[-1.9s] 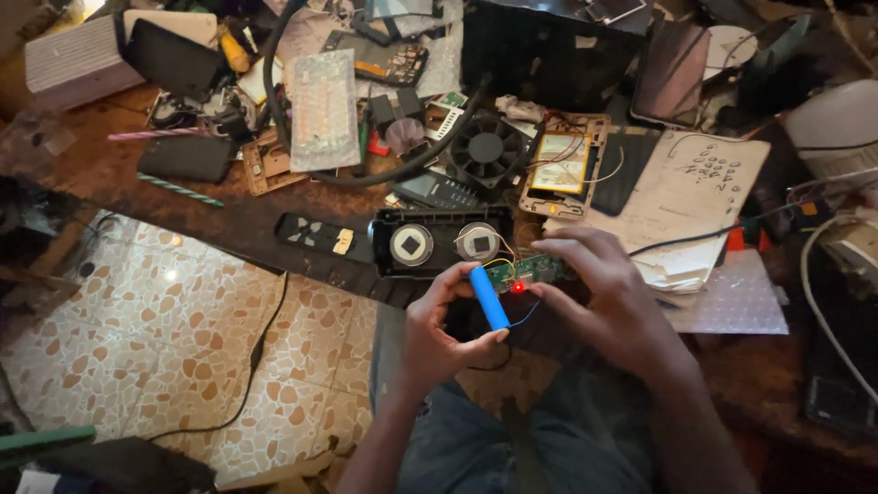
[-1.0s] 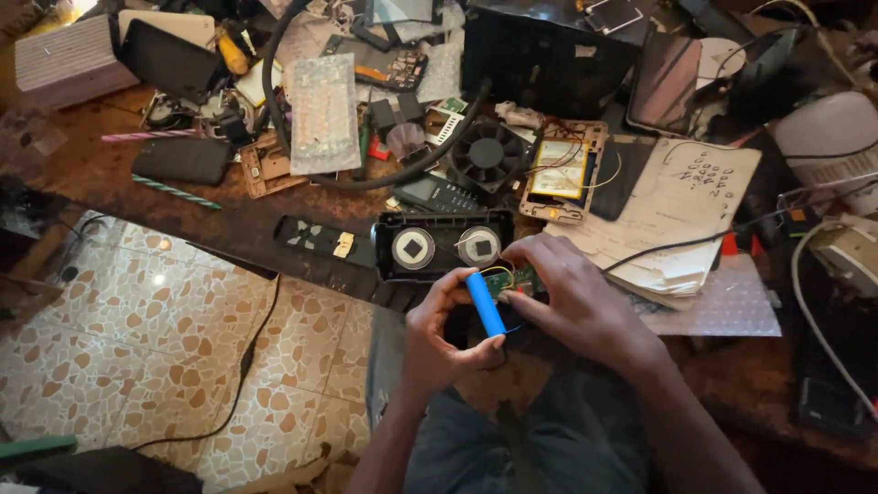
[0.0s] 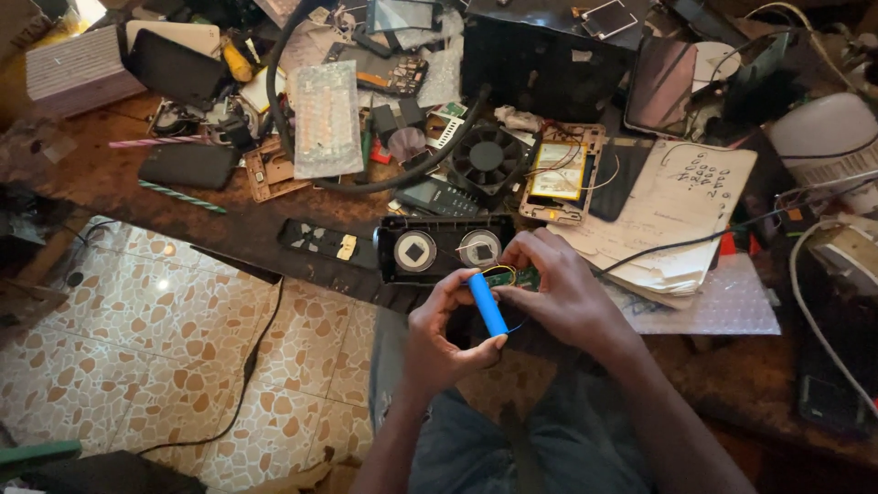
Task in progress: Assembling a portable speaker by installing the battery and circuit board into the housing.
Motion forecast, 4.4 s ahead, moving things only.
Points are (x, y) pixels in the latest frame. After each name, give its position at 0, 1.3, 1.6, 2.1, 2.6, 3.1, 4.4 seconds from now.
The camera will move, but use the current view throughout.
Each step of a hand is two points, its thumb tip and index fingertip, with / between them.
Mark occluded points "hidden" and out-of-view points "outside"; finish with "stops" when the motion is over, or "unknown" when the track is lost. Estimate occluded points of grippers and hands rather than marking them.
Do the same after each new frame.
right hand: (492, 292)/(505, 262) (491, 296)/(503, 265) (492, 296)/(504, 267) (618, 297)/(614, 278) (580, 455)/(577, 468) (543, 434)/(540, 455) (532, 448)/(522, 450)

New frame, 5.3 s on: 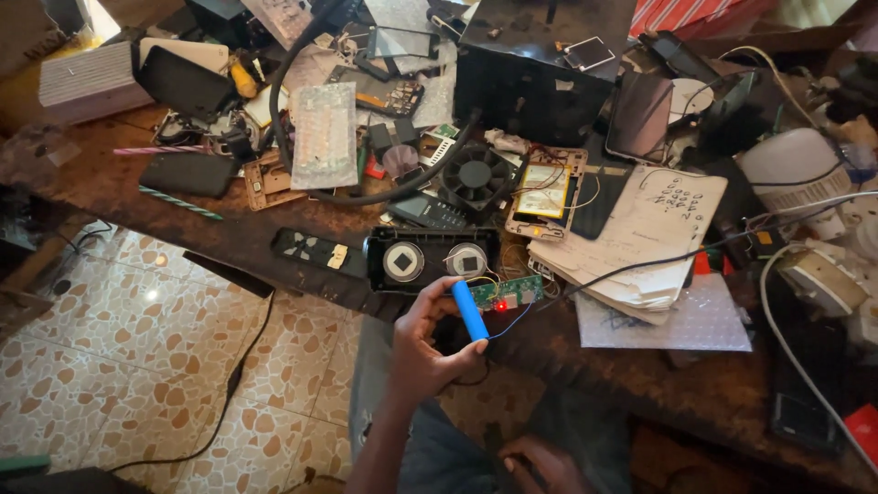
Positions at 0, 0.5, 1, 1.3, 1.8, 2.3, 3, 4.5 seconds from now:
right hand: (510, 460)/(501, 458) (514, 457)/(507, 457) (526, 344)/(547, 302) (491, 317)/(506, 274) (487, 315)/(501, 273) (527, 436)/(525, 421) (488, 426)/(481, 420) (489, 417)/(483, 429)

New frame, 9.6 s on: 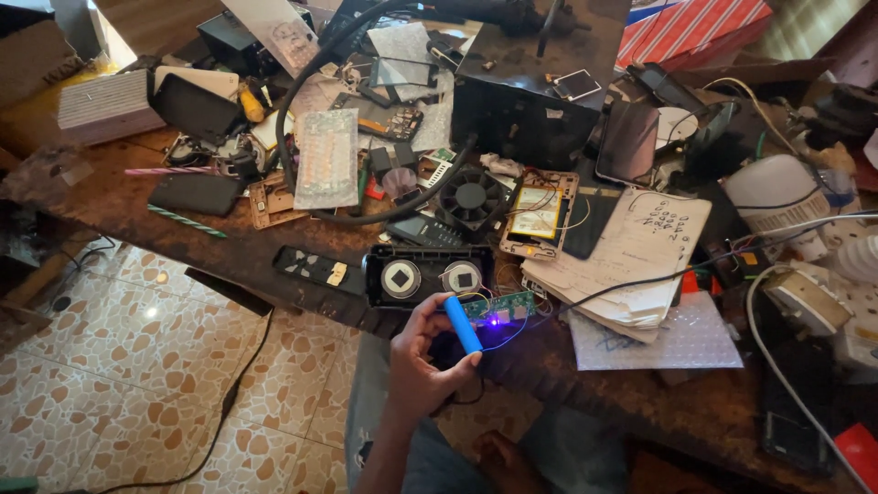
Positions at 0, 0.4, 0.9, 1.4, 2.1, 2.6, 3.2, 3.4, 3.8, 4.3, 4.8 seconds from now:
right hand: (480, 444)/(473, 447) (480, 443)/(473, 447) (482, 440)/(472, 451) (481, 441)/(473, 451) (479, 448)/(471, 451) (495, 463)/(488, 449) (506, 335)/(500, 287) (504, 327)/(494, 291) (505, 325)/(495, 292) (513, 317)/(497, 283) (517, 316)/(497, 283)

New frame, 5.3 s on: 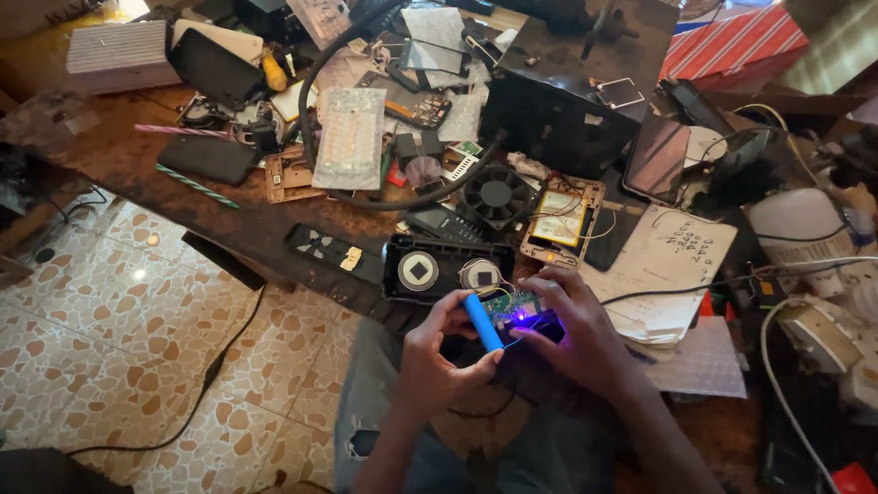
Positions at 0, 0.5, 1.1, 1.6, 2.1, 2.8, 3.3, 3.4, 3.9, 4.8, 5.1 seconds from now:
blue cylindrical battery: (483, 324) (485, 326) (493, 334) (493, 337) (495, 338) (495, 334) (493, 332) (493, 332) (492, 330) (493, 331) (500, 326)
green circuit board: (516, 307) (516, 306) (519, 307) (519, 309) (520, 308) (520, 307) (518, 305) (519, 305) (517, 304) (530, 304) (533, 297)
left hand: (501, 354)/(469, 293) (502, 356)/(472, 293) (507, 367)/(481, 302) (506, 371)/(483, 304) (508, 371)/(484, 305) (511, 367)/(486, 302) (508, 366)/(483, 299) (508, 366)/(484, 299) (505, 364)/(480, 299) (507, 363)/(484, 304) (513, 355)/(486, 301)
right hand: (518, 335)/(520, 282) (517, 329)/(522, 280) (515, 327)/(526, 286) (514, 329)/(524, 290) (510, 328)/(524, 292) (513, 325)/(525, 283) (511, 325)/(524, 285) (511, 325)/(522, 286) (511, 329)/(522, 282) (499, 376)/(518, 349) (508, 360)/(519, 328)

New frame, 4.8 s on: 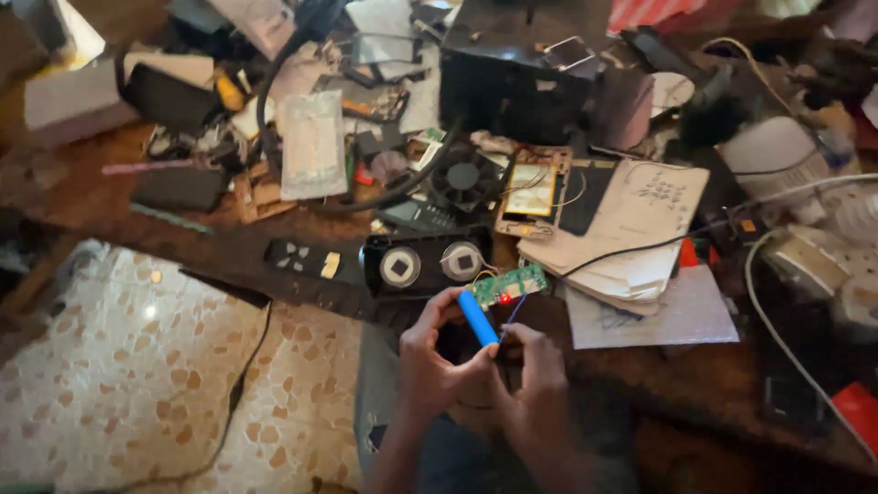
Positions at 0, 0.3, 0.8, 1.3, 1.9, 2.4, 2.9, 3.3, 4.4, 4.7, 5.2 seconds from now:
black charging cable: hidden (514, 309) (518, 323) (523, 349) (684, 344) (672, 272) stops
right hand: (492, 361)/(507, 331) (500, 343)/(507, 310) (494, 338)/(505, 310) (504, 340)/(510, 329) (676, 349)/(685, 326) (554, 313)/(564, 276) (507, 309)/(508, 268) (512, 309)/(510, 278) (504, 312)/(509, 286) stops

